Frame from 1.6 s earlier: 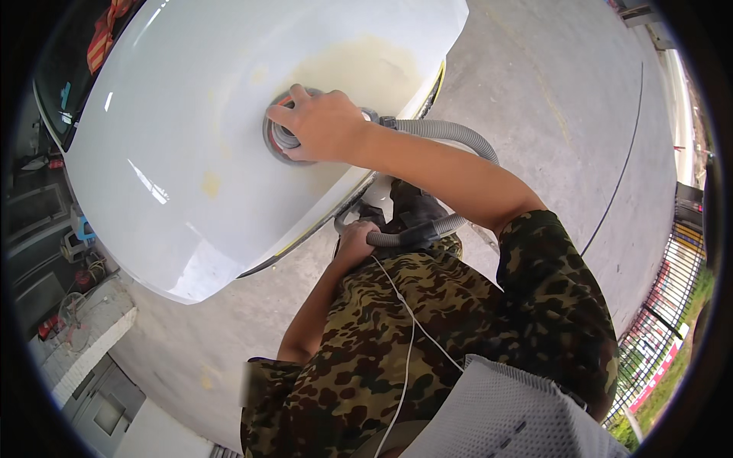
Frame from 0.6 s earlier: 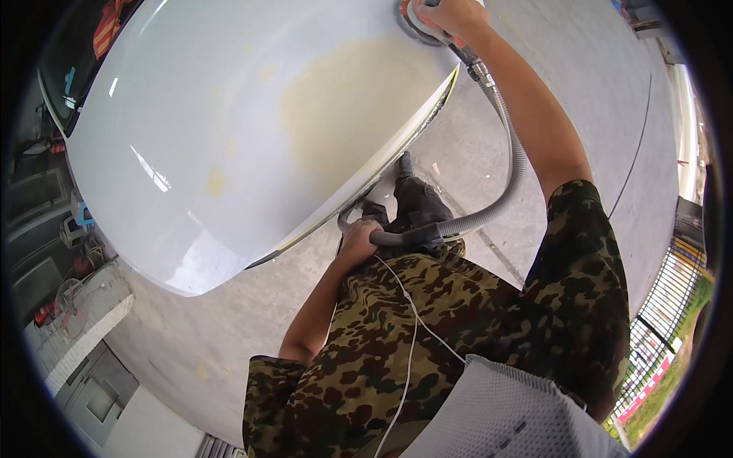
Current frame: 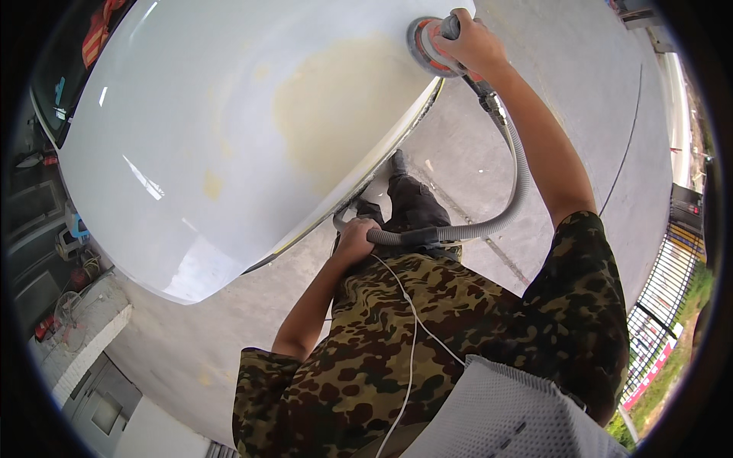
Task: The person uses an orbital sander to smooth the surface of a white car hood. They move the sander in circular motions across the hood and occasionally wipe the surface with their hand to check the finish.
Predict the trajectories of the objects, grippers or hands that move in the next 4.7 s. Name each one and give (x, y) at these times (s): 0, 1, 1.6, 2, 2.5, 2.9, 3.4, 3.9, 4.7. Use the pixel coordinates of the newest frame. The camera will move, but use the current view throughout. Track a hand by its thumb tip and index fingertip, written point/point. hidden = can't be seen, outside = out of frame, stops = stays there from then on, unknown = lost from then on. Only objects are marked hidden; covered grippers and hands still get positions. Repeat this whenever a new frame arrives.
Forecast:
orange and gray orbital sander: (441, 44) (334, 108) (416, 67) (308, 159) (398, 77) (418, 72) (299, 191) (425, 79) (320, 174)
right hand: (434, 38)/(452, 14) (332, 131)/(317, 95) (410, 68)/(413, 34) (315, 180)/(289, 150) (394, 79)/(392, 42) (415, 73)/(417, 37) (308, 227)/(278, 203) (422, 83)/(424, 46) (321, 213)/(292, 184)

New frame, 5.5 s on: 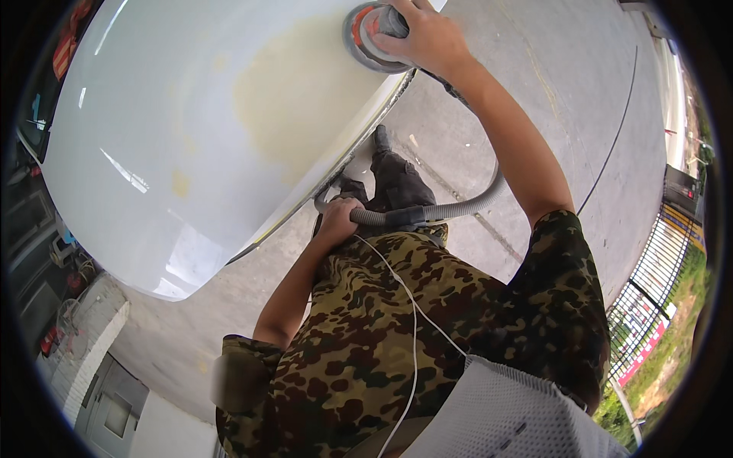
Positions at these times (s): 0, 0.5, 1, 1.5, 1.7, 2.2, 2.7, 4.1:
orange and gray orbital sander: (383, 33) (410, 7) (317, 83) (407, 5) (397, 17) (380, 15) (359, 48) (278, 189)
gray corrugated hose: (415, 214) (405, 214) (413, 215) (406, 214) (409, 213) (408, 210) (408, 213) (400, 228)
right hand: (379, 38)/(386, 4) (398, 0)/outside (315, 97)/(308, 59) (397, 4)/outside (394, 15)/outside (383, 14)/outside (354, 54)/(359, 10) (300, 202)/(263, 199)

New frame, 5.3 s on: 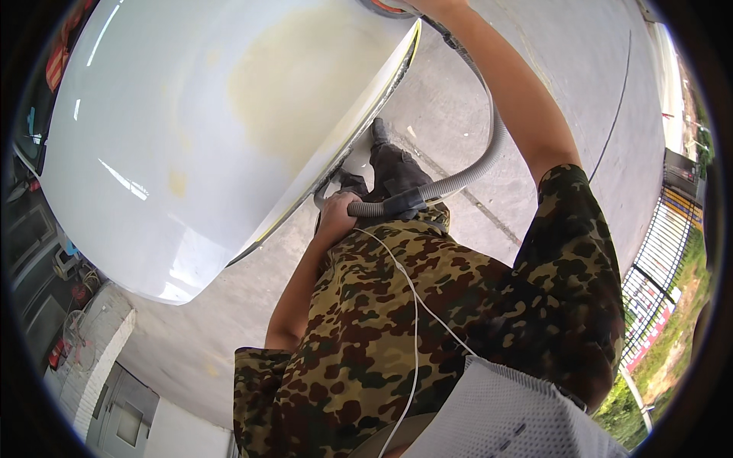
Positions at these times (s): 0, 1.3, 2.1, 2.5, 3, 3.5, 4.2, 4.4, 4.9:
orange and gray orbital sander: (393, 6) (254, 161) (349, 25) (250, 146) (359, 4) (272, 83) (315, 26) outside (253, 72)
gray corrugated hose: (412, 198) (402, 202) (405, 211) (404, 210) stops
right hand: outside (261, 193)/(233, 170) (337, 25)/outside (253, 163)/(228, 138) outside (271, 94)/(256, 54) (306, 27)/outside outside (246, 81)/(236, 45)

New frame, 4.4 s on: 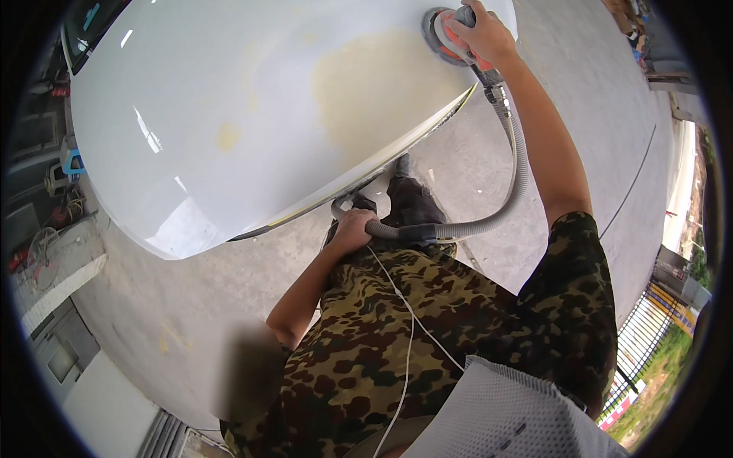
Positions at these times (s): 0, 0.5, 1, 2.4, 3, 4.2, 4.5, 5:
orange and gray orbital sander: (457, 34) (347, 62) (365, 48) (415, 30) (317, 64) (369, 41) (480, 42) (315, 107)
right hand: (443, 21)/(461, 3) (340, 66)/(342, 32) (360, 52)/(364, 16) (402, 26)/outside (305, 73)/(305, 38) (361, 43)/(368, 9) (471, 29)/(490, 13) (305, 122)/(296, 85)

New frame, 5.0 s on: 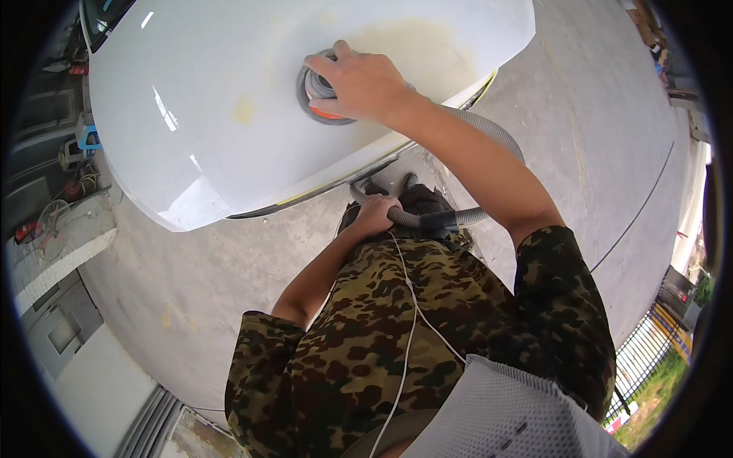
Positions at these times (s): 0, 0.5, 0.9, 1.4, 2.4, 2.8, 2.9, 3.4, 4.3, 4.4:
orange and gray orbital sander: (329, 87) (422, 52) (489, 45) (345, 122) (378, 123) (404, 105) (458, 76) (333, 152) (587, 68) (630, 79)
gray corrugated hose: (447, 220) (466, 226) (472, 235) (469, 233) (463, 237) (454, 241) (450, 242) (451, 241) (476, 225) (492, 210)
left hand: (394, 219)/(397, 212) (409, 225)/(411, 219) (417, 234)/(419, 229) (418, 241)/(420, 231) (410, 234)/(414, 226) (405, 236)/(408, 229) (402, 235)/(405, 228) (400, 237)/(405, 227) (434, 225)/(442, 206) (449, 208)/(456, 172)
right hand: (318, 101)/(312, 64) (414, 57)/(423, 24) (475, 43)/(486, 16) (328, 160)/(312, 127) (377, 139)/(364, 103) (404, 116)/(402, 78) (448, 79)/(459, 41) (341, 181)/(314, 151) (587, 67)/(603, 46) (631, 77)/(644, 65)

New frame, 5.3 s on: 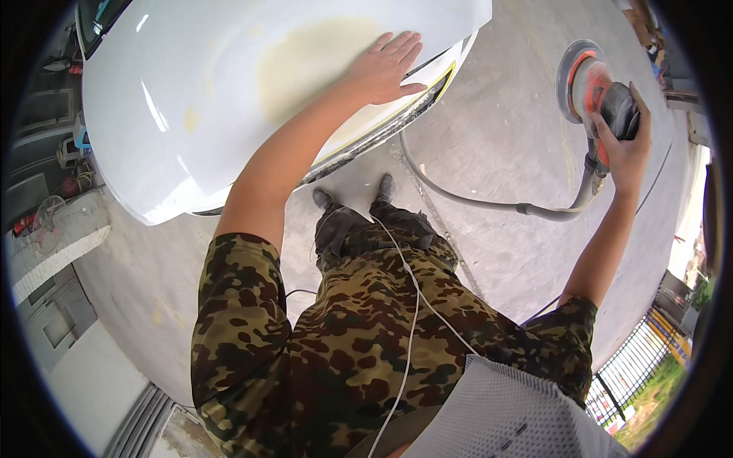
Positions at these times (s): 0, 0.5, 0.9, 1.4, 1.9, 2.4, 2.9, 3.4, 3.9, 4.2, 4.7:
orange and gray orbital sander: (600, 101) (533, 103) (505, 107) (486, 138) (473, 170) (469, 174) (455, 169) (472, 146) (498, 130) (505, 131) (492, 85)
gray corrugated hose: (523, 208) (495, 228) (437, 240) (441, 252) (424, 267) (418, 272) (400, 272) (434, 264) (482, 229) (488, 237) (481, 224)
left hand: (421, 88)/(415, 44) (356, 138)/(350, 92) (294, 173)/(284, 133) (292, 157)/(294, 110) (346, 90)/(357, 47) (306, 129)/(309, 81) (281, 154)/(284, 106) unknown
right hand: (596, 114)/(625, 85) (532, 117)/(560, 77) (505, 117)/(532, 81) (484, 149)/(515, 112) (465, 185)/(503, 152) (461, 188)/(500, 157) (445, 185)/(486, 151) (464, 163)/(503, 130) (493, 145)/(519, 113) (499, 144)/(525, 115) (488, 96)/(514, 63)

